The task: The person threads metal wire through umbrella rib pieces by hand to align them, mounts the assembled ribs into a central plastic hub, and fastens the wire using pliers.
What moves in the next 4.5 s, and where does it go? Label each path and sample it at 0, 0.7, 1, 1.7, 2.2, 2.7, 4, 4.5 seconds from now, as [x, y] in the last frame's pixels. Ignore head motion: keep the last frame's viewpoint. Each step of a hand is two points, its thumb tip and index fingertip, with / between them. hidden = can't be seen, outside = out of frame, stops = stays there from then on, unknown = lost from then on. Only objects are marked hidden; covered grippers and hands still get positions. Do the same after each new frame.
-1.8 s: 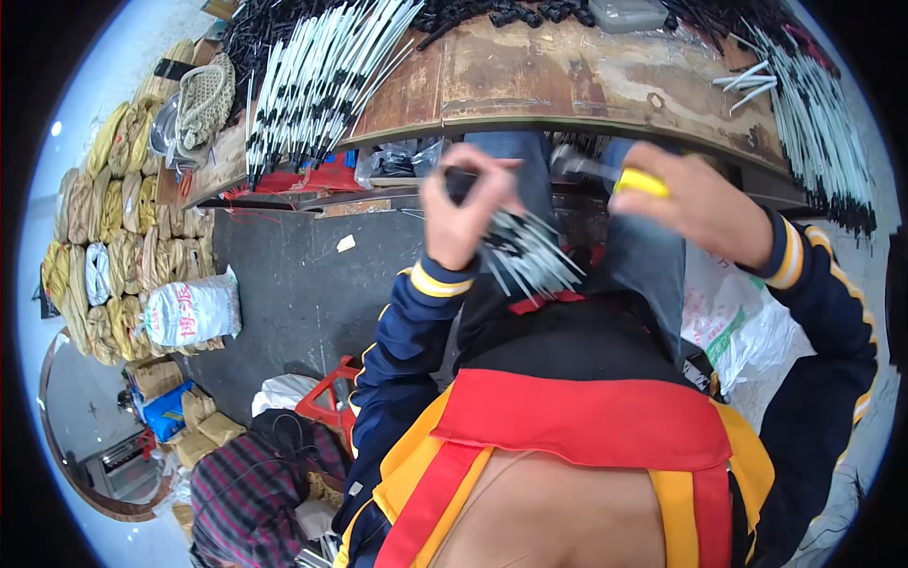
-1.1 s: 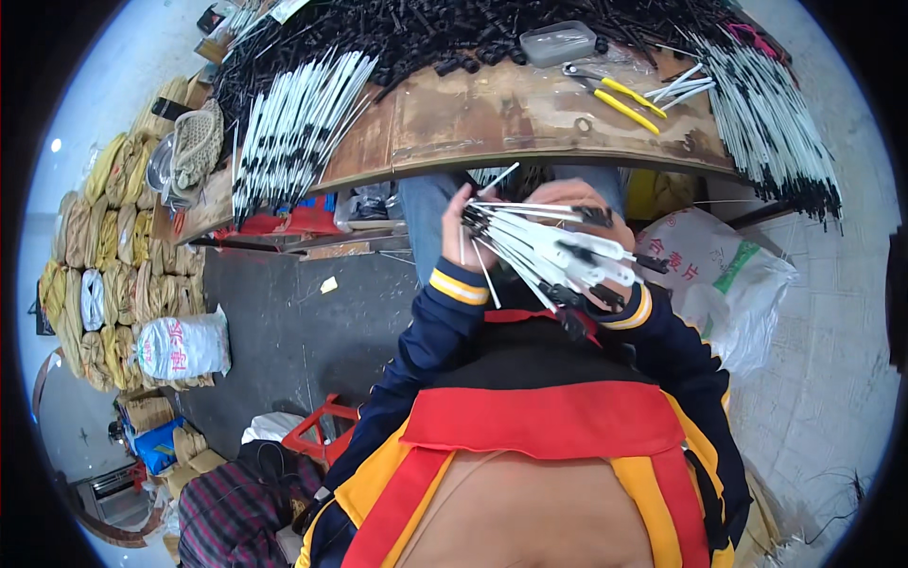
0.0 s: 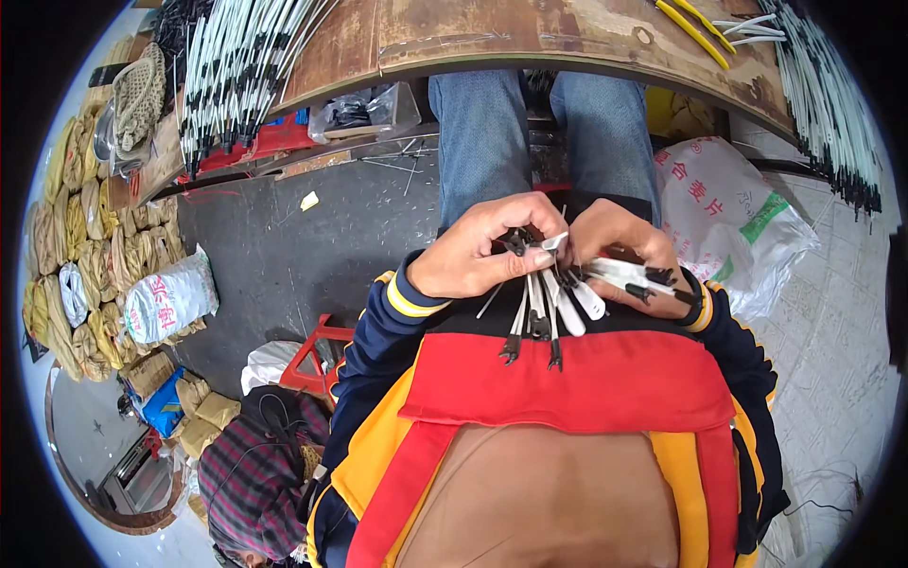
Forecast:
wired umbrella rib assembly: [560, 281] [580, 272] [590, 238] [524, 186] [513, 187] [558, 244] [566, 276] [564, 269]
black plastic hub: hidden hidden hidden hidden hidden [539, 160] [581, 258] [577, 248]
left hand: [549, 268]/[556, 249] [572, 259]/[573, 249] [575, 255]/[583, 237] [494, 200]/[511, 180] [492, 211]/[503, 189] [551, 269]/[559, 237] [553, 285]/[552, 249] [552, 272]/[552, 239]
right hand: [591, 292]/[580, 259] [614, 280]/[603, 268] [618, 249]/[607, 233] [633, 174]/[605, 138] outside [569, 159]/[559, 143] [596, 253]/[584, 239] [598, 238]/[576, 229]

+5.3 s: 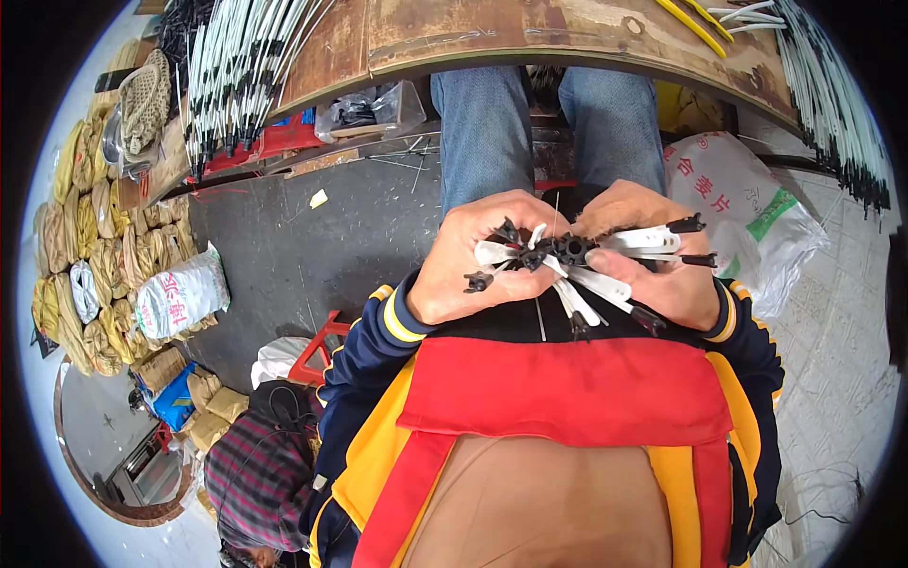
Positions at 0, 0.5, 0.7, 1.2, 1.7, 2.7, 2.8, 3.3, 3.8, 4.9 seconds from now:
wired umbrella rib assembly: [567, 270] [555, 283] [560, 281] [580, 299] [593, 257] [568, 206] [574, 177] [575, 165] [563, 187] [548, 215]
black plastic hub: [572, 250] [565, 265] [570, 259] [578, 282] [590, 238] [570, 208] [570, 198] [569, 157] [555, 192] [544, 218]
left hand: [550, 274]/[555, 240] [503, 263]/[542, 231] [532, 260]/[552, 239] [559, 286]/[550, 255] [571, 254]/[586, 182] [482, 157]/[478, 118] [468, 178]/[450, 135] [576, 218]/[542, 136] [554, 234]/[541, 179] [554, 232]/[548, 201]
right hand: [593, 266]/[587, 238] [571, 293]/[577, 251] [577, 288]/[580, 243] [599, 305]/[592, 268] [596, 263]/[580, 222] [577, 226]/[571, 185] [586, 186]/[582, 149] [573, 171]/[576, 148] [561, 205]/[562, 166] [558, 240]/[556, 220]

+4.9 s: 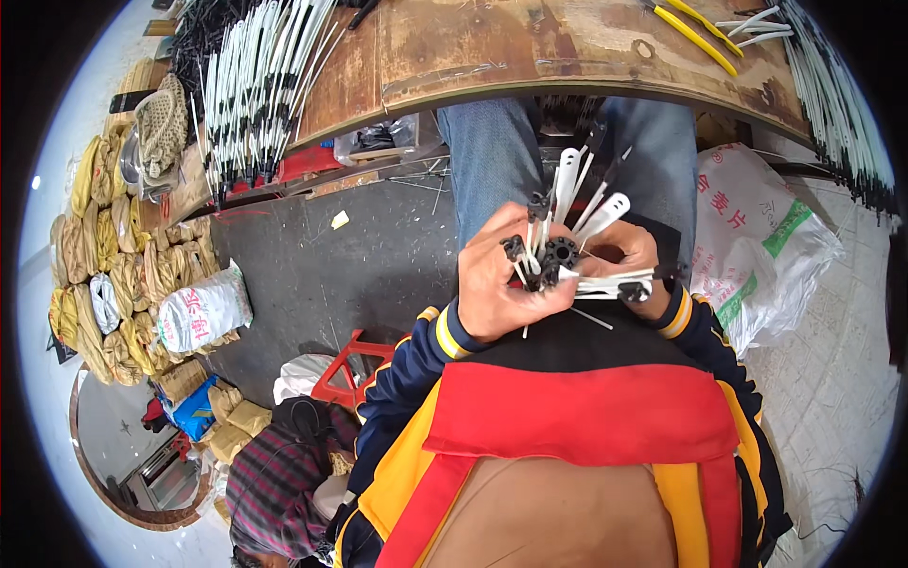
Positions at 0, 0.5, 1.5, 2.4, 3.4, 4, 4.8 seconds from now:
yellow-handled pliers: [692, 31] [692, 31] [615, 271] [609, 291] [594, 232] [610, 269] [663, 254]
wired umbrella rib assembly: [565, 248] [534, 198] [535, 258] [534, 258] [522, 228] [528, 238] [604, 220]
black plastic hub: [560, 254] [530, 208] [519, 261] [521, 254] [516, 218] [514, 238] hidden
left hand: [571, 267]/[564, 238] [559, 224]/[555, 207] [567, 288]/[569, 243] [559, 309]/[569, 245] [547, 254]/[553, 207] [548, 276]/[541, 235] [602, 254]/[582, 224]
right hand: [575, 272]/[573, 252] [643, 178]/[642, 162] [623, 277]/[599, 249] [619, 326]/[616, 265] [621, 265]/[615, 220] [603, 289]/[609, 269] [652, 283]/[681, 278]

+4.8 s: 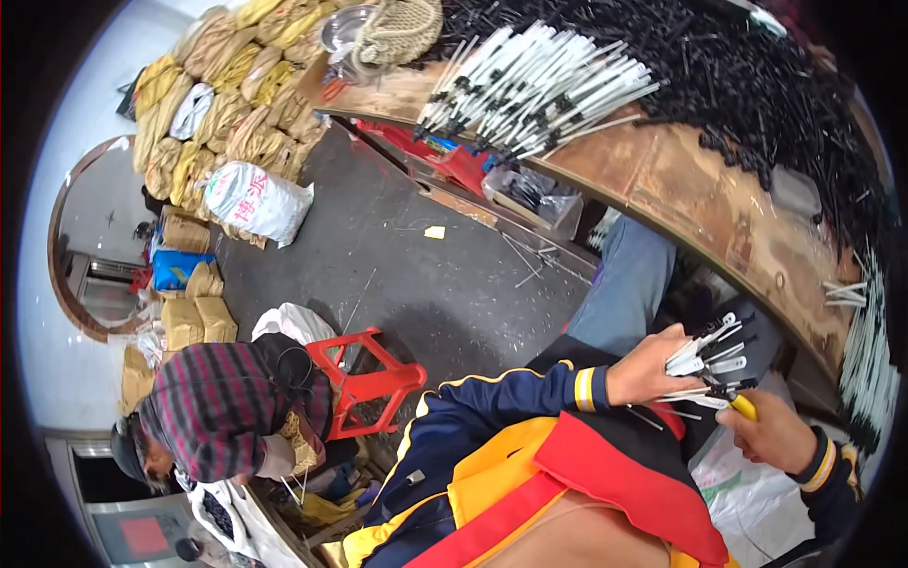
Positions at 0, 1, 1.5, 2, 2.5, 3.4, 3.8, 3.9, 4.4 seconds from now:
yellow-handled pliers: [735, 402] [754, 251] [791, 268] stops
bunch of loose white umbrella ribs: hidden hidden hidden hidden hidden hidden hidden [862, 207] [792, 307]
left hand: [691, 388]/[690, 362] outside [741, 346]/[750, 351] [753, 399]/[759, 403] [747, 405]/[752, 408] [767, 376]/[770, 382] [830, 218]/[827, 188] [850, 213]/[842, 170] [810, 279]/[812, 269]
right hand: [721, 416]/[733, 424] [754, 282]/[757, 269] [805, 370]/[810, 363] unknown

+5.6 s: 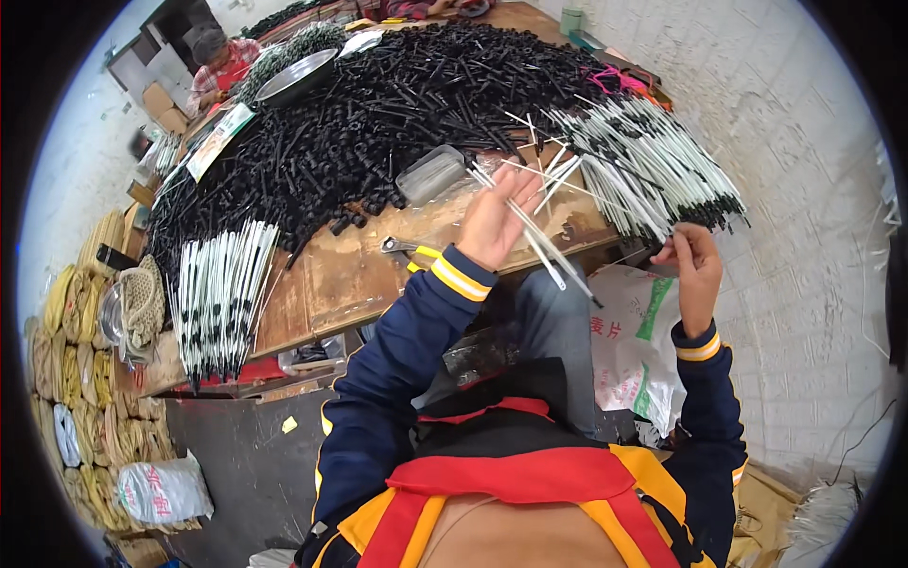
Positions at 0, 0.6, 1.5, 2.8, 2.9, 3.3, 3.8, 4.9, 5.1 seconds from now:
bunch of loose white umbrella ribs: [532, 230] [541, 286] [527, 258] [504, 253] [495, 256] [496, 251] [489, 243] [447, 238] [436, 240]
white umbrella rib with black joints: hidden hidden hidden [621, 101] [592, 105] [550, 183] [500, 169] [443, 184] [442, 194]
left hand: [509, 170]/[515, 158] [545, 232]/[549, 220] [522, 186]/[521, 183] [493, 190]/[500, 176] [478, 195]/[484, 181] [477, 190]/[482, 176] [453, 187]/[457, 178] [389, 211]/[396, 198] [382, 217]/[393, 205]
right hand: [680, 236]/[674, 229] [687, 217]/[693, 208] [610, 332]/[603, 324] [627, 108]/[633, 117] [612, 123]/[609, 132] [604, 186]/[600, 193] [581, 210]/[572, 215] [491, 166]/[487, 159] [497, 181]/[485, 170]

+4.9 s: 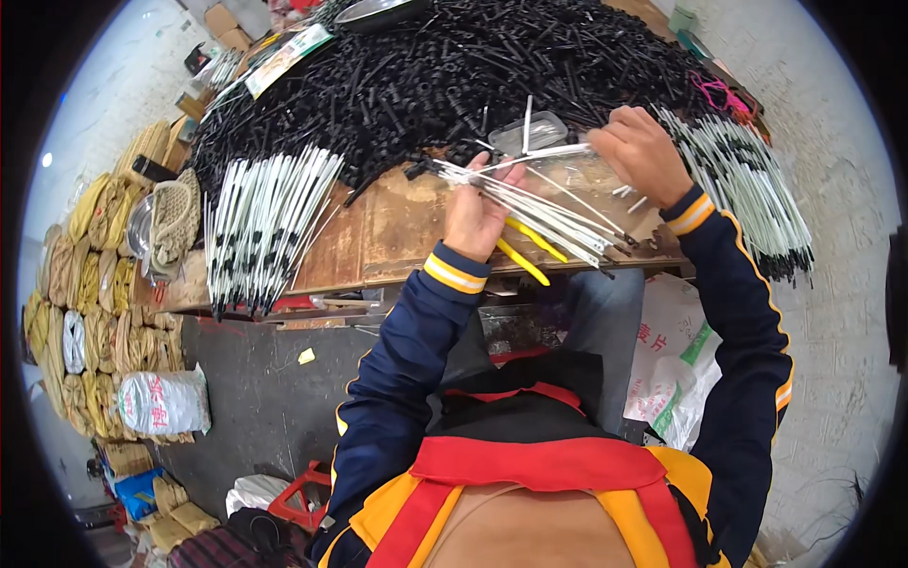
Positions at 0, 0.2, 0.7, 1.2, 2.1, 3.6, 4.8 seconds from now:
bunch of loose white umbrella ribs: [532, 210] [520, 209] [528, 207] [527, 208] [562, 196] [550, 266] [526, 291]
white umbrella rib with black joints: [546, 153] [543, 164] [523, 146] [597, 78] [623, 167] hidden hidden
left hand: [476, 166]/[486, 154] [466, 170]/[481, 161] [485, 157]/[492, 140] [490, 160]/[486, 150] [565, 140]/[557, 113] [566, 205]/[572, 190] [521, 222]/[529, 215]
right hand: [601, 150]/[599, 142] [606, 169]/[596, 153] [578, 184]/[569, 170] [638, 134]/[627, 113] [648, 238]/[642, 224] [766, 285]/[756, 272] [754, 275]/[757, 265]

